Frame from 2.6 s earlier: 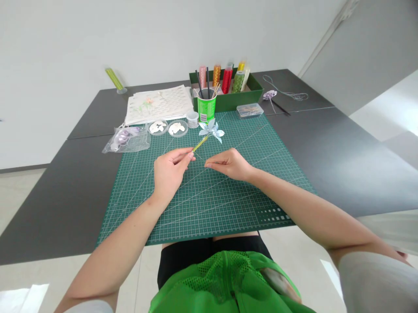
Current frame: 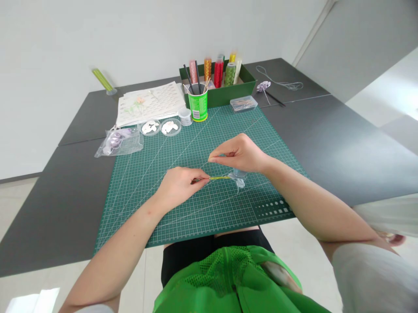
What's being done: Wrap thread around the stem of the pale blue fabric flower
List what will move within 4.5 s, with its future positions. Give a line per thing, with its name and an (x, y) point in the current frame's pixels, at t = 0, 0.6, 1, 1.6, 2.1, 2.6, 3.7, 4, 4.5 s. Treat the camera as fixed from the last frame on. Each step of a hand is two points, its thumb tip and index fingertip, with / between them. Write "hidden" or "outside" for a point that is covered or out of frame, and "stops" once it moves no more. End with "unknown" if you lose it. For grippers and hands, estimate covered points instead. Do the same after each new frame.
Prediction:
pale blue fabric flower with green stem: (234, 177) (241, 184) (208, 133) (199, 126) (203, 130) (205, 134) (239, 181) (232, 161) (206, 134)
left hand: (206, 179)/(208, 181) (209, 181)/(210, 184) (193, 157)/(195, 151) (187, 152)/(188, 147) (191, 154)/(191, 148) (190, 155)/(191, 153) (208, 179)/(209, 181) (205, 171)/(206, 173) (188, 154)/(189, 155)
right hand: (210, 161)/(210, 164) (209, 159)/(211, 161) (209, 161)/(210, 165) (222, 133)/(211, 127) (198, 159)/(194, 159) (202, 164)/(195, 162) (208, 164)/(210, 167) (205, 162)/(206, 165) (202, 166)/(197, 168)

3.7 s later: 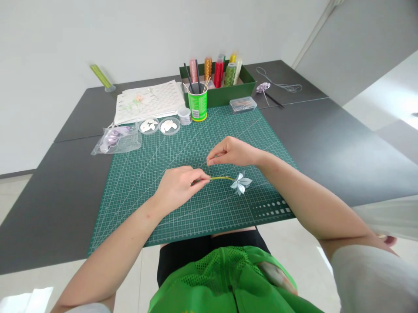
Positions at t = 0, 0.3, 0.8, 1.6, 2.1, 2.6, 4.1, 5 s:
pale blue fabric flower with green stem: (237, 182) (231, 162) (205, 133) (219, 151) (225, 176) (234, 183) (208, 139) (223, 151)
left hand: (207, 179)/(208, 181) (203, 171)/(204, 173) (186, 153)/(188, 154) (194, 164)/(194, 167) (200, 170)/(200, 171) (205, 178)/(205, 180) (186, 157)/(190, 153) (194, 166)/(193, 167)
right hand: (207, 164)/(208, 166) (203, 162)/(205, 164) (200, 165)/(195, 168) (206, 161)/(200, 163) (209, 159)/(211, 169) (208, 165)/(209, 168) (208, 161)/(198, 161) (208, 161)/(202, 163)

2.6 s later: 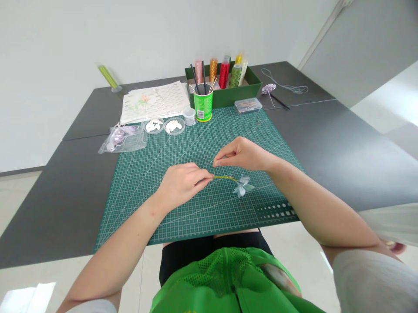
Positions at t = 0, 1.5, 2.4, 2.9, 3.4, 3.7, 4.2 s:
pale blue fabric flower with green stem: (239, 183) (213, 139) (228, 152) (231, 178) (241, 184) (243, 179) (219, 137)
left hand: (210, 178)/(210, 180) (191, 156)/(195, 153) (199, 165)/(198, 167) (204, 172)/(204, 175) (210, 179)/(212, 181) (211, 174)/(212, 175) (198, 157)/(199, 153)
right hand: (214, 165)/(214, 168) (213, 161)/(203, 161) (214, 161)/(208, 163) (211, 158)/(212, 165) (214, 166)/(214, 168) (213, 167)/(212, 168) (206, 165)/(206, 168)

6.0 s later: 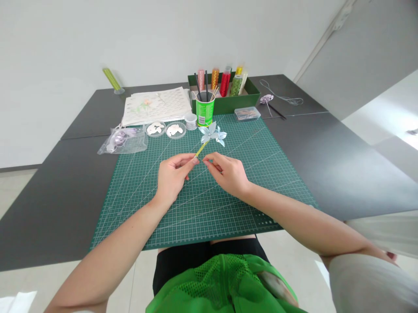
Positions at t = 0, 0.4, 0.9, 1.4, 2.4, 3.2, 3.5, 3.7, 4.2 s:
pale blue fabric flower with green stem: (210, 136) (210, 140) (226, 155) (241, 187) (227, 151) (215, 139) (215, 140) (214, 139) (216, 144)
left hand: (199, 159)/(198, 156) (195, 159)/(195, 155) (201, 171)/(204, 171) (212, 184)/(216, 185) (206, 167)/(206, 164) (200, 160)/(200, 157) (200, 160)/(200, 156) (198, 160)/(199, 156) (194, 160)/(196, 159)
right hand: (206, 161)/(203, 164) (207, 167)/(202, 169) (212, 164)/(211, 170) (217, 166)/(218, 173) (212, 173)/(212, 178) (206, 169)/(192, 154) (203, 162)/(198, 162) (204, 161)/(199, 164) (207, 167)/(210, 172)

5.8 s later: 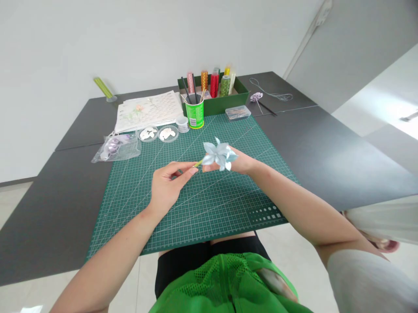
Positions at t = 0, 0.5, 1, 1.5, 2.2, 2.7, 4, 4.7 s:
pale blue fabric flower with green stem: (216, 156) (200, 143) (209, 150) (212, 159) (211, 162) (208, 148) (212, 152) (218, 156)
left hand: (196, 168)/(198, 164) (187, 161)/(187, 158) (186, 163)/(188, 160) (192, 167)/(195, 167) (193, 169)/(197, 168) (196, 168)/(196, 166) (198, 171)/(198, 170) (204, 178)/(203, 176)
right hand: (203, 170)/(205, 171) (200, 169)/(196, 169) (198, 168)/(197, 171) (204, 158)/(203, 164) (204, 161)/(193, 151) (216, 139)/(210, 133) (199, 162)/(199, 159) (206, 172)/(193, 167)

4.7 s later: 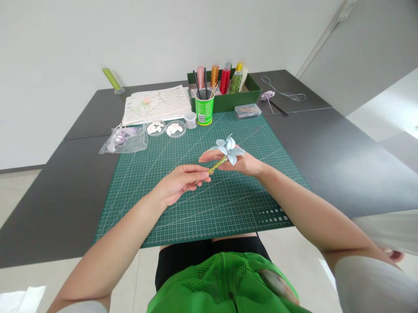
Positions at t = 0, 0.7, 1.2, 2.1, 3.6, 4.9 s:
pale blue fabric flower with green stem: (227, 154) (228, 156) (234, 165) (215, 138) (210, 137) (207, 168)
left hand: (212, 175)/(211, 173) (213, 178)/(211, 176) (215, 183)/(214, 181) (201, 161)/(199, 153) (197, 157)/(195, 154) (201, 171)/(201, 172)
right hand: (215, 169)/(201, 163) (214, 166)/(215, 166) (205, 168)/(207, 170) (205, 163)/(205, 166) (202, 163)/(202, 153) (208, 160)/(210, 167)

